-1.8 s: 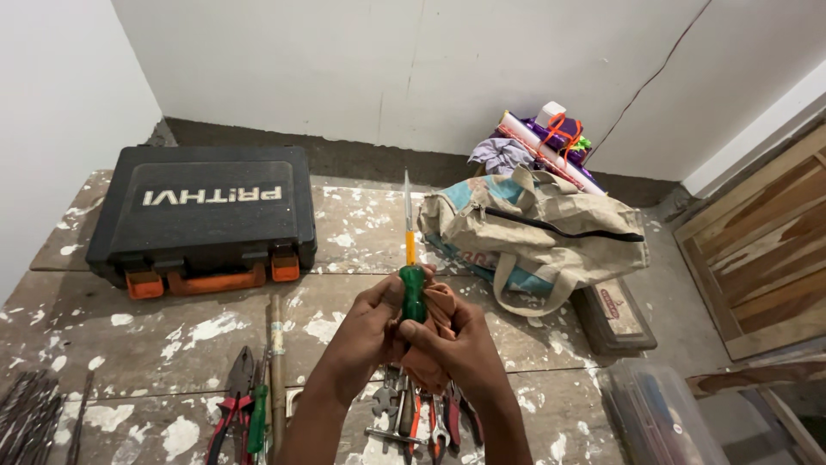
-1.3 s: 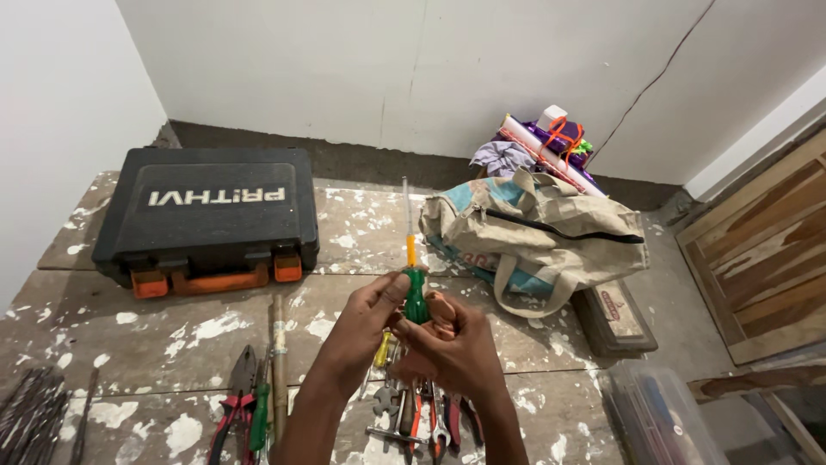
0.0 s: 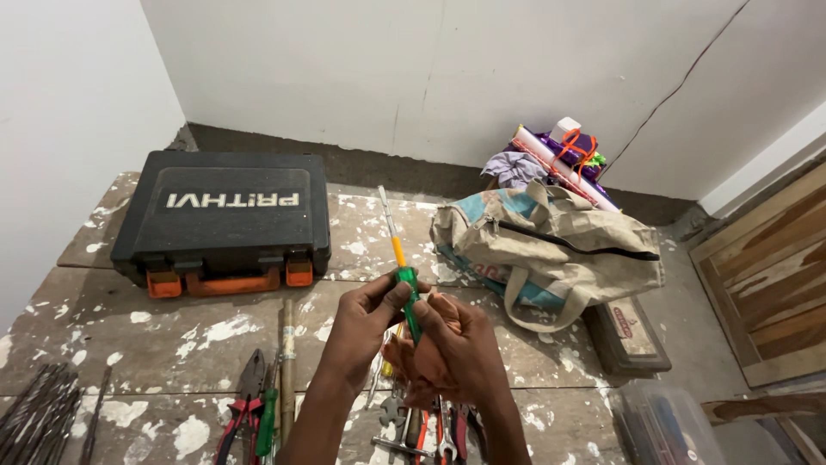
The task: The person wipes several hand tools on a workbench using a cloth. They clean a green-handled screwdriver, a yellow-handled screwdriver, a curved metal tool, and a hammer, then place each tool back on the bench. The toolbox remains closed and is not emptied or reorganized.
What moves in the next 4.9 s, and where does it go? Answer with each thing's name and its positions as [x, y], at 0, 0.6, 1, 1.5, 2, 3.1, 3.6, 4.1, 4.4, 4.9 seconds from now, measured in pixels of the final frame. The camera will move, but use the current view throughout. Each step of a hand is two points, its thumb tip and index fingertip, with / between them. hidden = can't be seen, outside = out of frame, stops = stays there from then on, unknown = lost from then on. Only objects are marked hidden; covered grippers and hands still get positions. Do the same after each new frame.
green-handled screwdriver with yellow sleeve: [403, 264] [381, 264] [344, 283] [294, 323] [248, 358] [249, 396] [251, 403] stops
orange cloth: [423, 359] [403, 365] [367, 377] [314, 392] [269, 431] [284, 452] [286, 456] [295, 433] [329, 416] [434, 411]
left hand: [407, 284]/[420, 279] [383, 282]/[391, 282] [349, 304]/[353, 305] [283, 344]/[284, 322] [233, 422]/[228, 363] [235, 439]/[224, 419] [237, 453]/[225, 438] [259, 411]/[248, 397] [298, 391]/[291, 377] [386, 374]/[379, 363]
right hand: [418, 307]/[412, 310] [378, 337]/[385, 328] [343, 341]/[354, 338] [283, 354]/[289, 353] [240, 384]/[244, 387] [255, 417]/[267, 408] [251, 423]/[270, 412] [272, 402]/[281, 401] [315, 374]/[320, 374] [435, 355]/[437, 370]

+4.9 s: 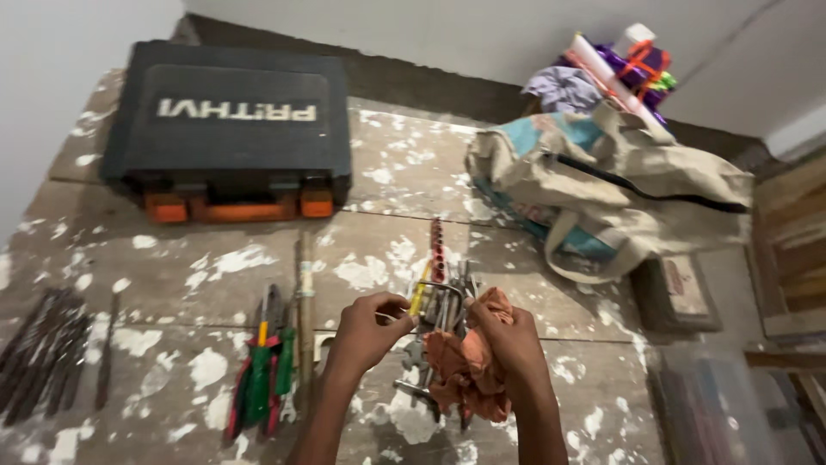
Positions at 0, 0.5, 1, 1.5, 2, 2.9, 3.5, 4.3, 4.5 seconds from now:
orange cloth: [467, 362] [529, 377] [530, 382] [519, 366] [501, 320] [459, 344] [486, 352] [482, 334] [505, 314]
curved metal rod tool: [452, 291] [452, 291] [456, 293] [442, 289] [477, 239] [436, 238] [440, 238] [419, 224] [417, 223]
left hand: [414, 319]/[405, 305] [458, 351]/[446, 342] [458, 359]/[439, 356] [455, 311]/[454, 327] [480, 293]/[486, 289] [458, 260]/[467, 249] [442, 231]/[455, 218] [423, 220]/[427, 210] [413, 219]/[417, 207]
right hand: [472, 303]/[472, 318] [539, 322]/[537, 338] [534, 333]/[530, 343] [524, 319]/[518, 326] [507, 282]/[491, 275] [473, 307]/[458, 307] [484, 288]/[473, 301] [500, 251]/[485, 279] [532, 258]/[519, 278]

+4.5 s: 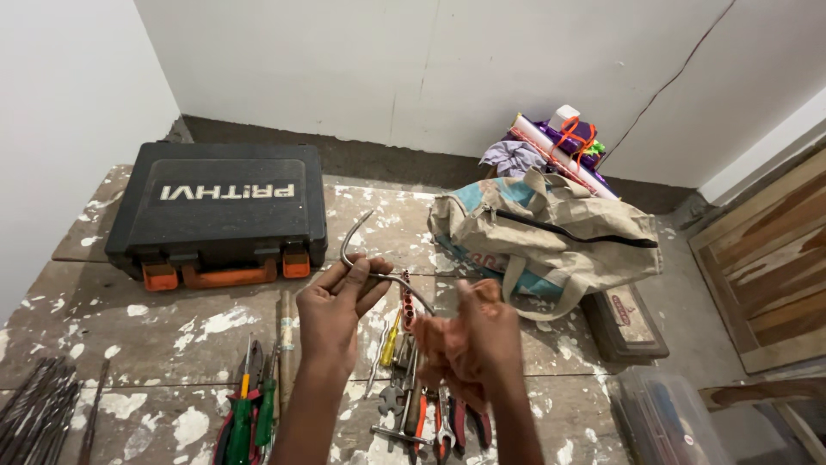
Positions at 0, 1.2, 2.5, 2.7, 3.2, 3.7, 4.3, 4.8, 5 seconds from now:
orange cloth: [450, 345] [415, 366] [428, 329] [436, 320] [435, 310] [431, 319] [425, 325] [421, 321] [421, 319]
curved metal rod tool: [372, 274] [403, 269] [426, 274] [427, 290] stops
left hand: [362, 267]/[366, 258] [401, 278]/[416, 279] [419, 283]/[420, 274] [409, 296]/[395, 286] [410, 312]/[407, 300] [411, 316]/[412, 329] [410, 317]/[394, 347] [405, 315]/[398, 354] [405, 315]/[398, 353]
right hand: [466, 294]/[460, 313] [434, 326]/[425, 306] [410, 315]/[416, 297] [426, 304]/[436, 293] [439, 293]/[442, 285] [437, 292]/[436, 287] [440, 294]/[429, 290] [437, 290]/[420, 287] [439, 288]/[424, 284]

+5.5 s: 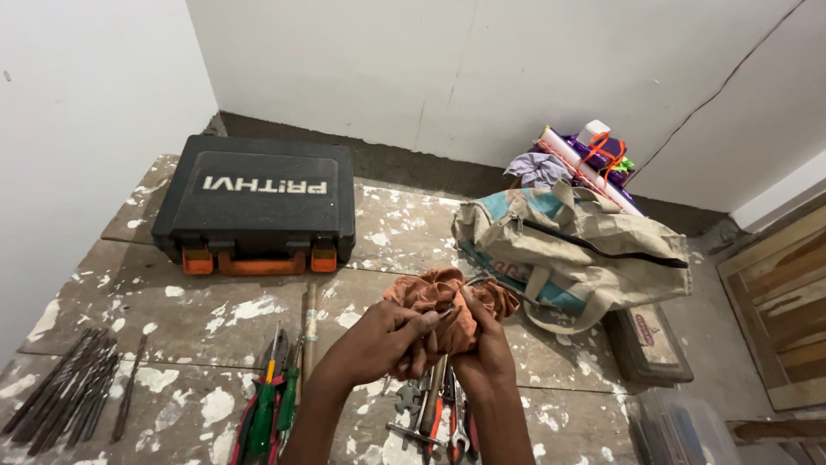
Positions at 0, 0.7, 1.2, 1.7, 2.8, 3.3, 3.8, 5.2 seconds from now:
orange cloth: [449, 314] [458, 302] [475, 298] [496, 289] [439, 317] [442, 315] [447, 324] [455, 309]
curved metal rod tool: [454, 307] [456, 304] [460, 299] [465, 291] [411, 287] [410, 297] stops
left hand: [434, 316]/[426, 356] [438, 312]/[428, 353] [438, 311]/[425, 354] [432, 304]/[418, 339] [385, 258]/[408, 273] [388, 263]/[403, 280] [404, 269]/[413, 282] [394, 245]/[412, 271]
right hand: [469, 293]/[453, 288] [477, 289]/[472, 284] [482, 286]/[498, 279] [482, 278]/[501, 275] [450, 294]/[453, 279] [451, 298]/[451, 280] [455, 296]/[463, 288] [462, 287]/[463, 280]

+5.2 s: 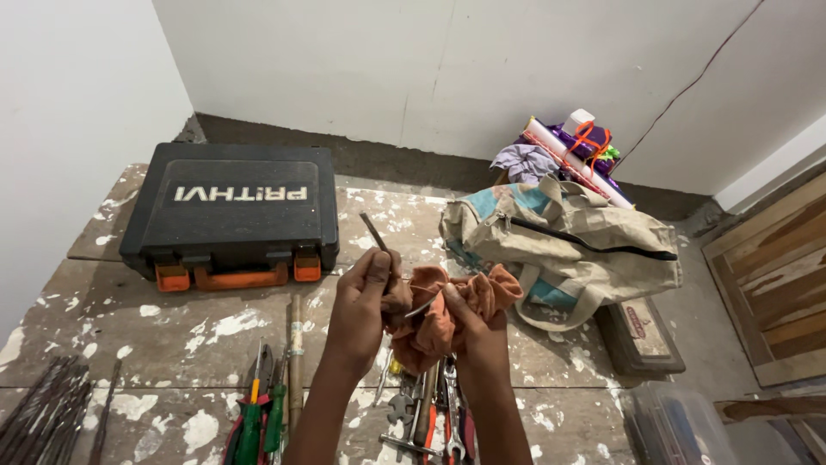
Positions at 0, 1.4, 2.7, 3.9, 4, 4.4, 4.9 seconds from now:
curved metal rod tool: [401, 306] [378, 326] [370, 333] [385, 315] [381, 315] [388, 308] [399, 308]
left hand: [379, 254]/[400, 280] [342, 258]/[365, 284] [324, 257]/[350, 284] [290, 255]/[328, 300] [277, 259]/[316, 300] [283, 256]/[318, 295] [304, 258]/[326, 295]
right hand: [452, 292]/[453, 284] [446, 305]/[458, 292] [442, 317]/[444, 287] [447, 304]/[453, 282] [447, 303]/[453, 279] [430, 309]/[441, 284] [436, 316]/[441, 288]

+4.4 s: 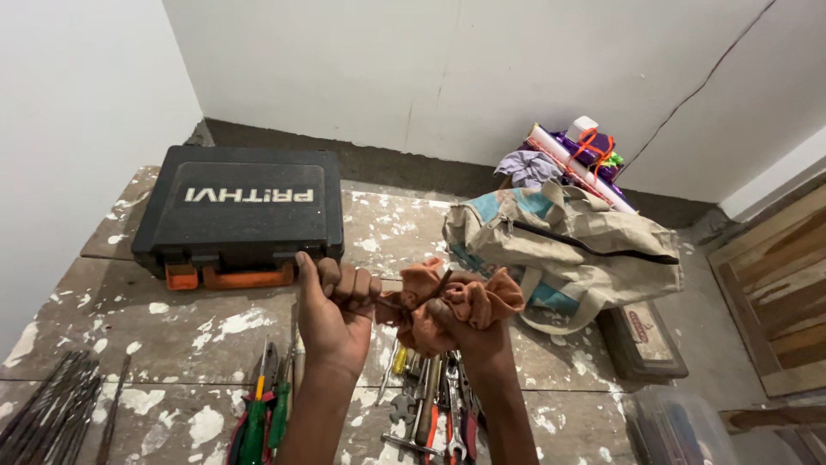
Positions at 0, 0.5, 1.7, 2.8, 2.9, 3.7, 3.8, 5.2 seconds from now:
orange cloth: [448, 305] [448, 315] [457, 315] [468, 310] [468, 310] [436, 322] [434, 322] [424, 360]
curved metal rod tool: [394, 305] [404, 305] [437, 292] [469, 288] [467, 288] [424, 287] [422, 286] [419, 281]
left hand: [293, 252]/[326, 291] [313, 255]/[334, 291] [417, 305]/[410, 313] [433, 306]/[429, 279] [431, 306]/[431, 281] [424, 289]/[421, 284] [422, 287]/[422, 283] [415, 269]/[434, 280]
right hand: [434, 307]/[445, 283] [440, 313]/[445, 287] [447, 299]/[448, 290] [465, 295]/[467, 285] [457, 294]/[464, 284] [412, 338]/[417, 315] [410, 341]/[414, 310] [422, 332]/[422, 305]

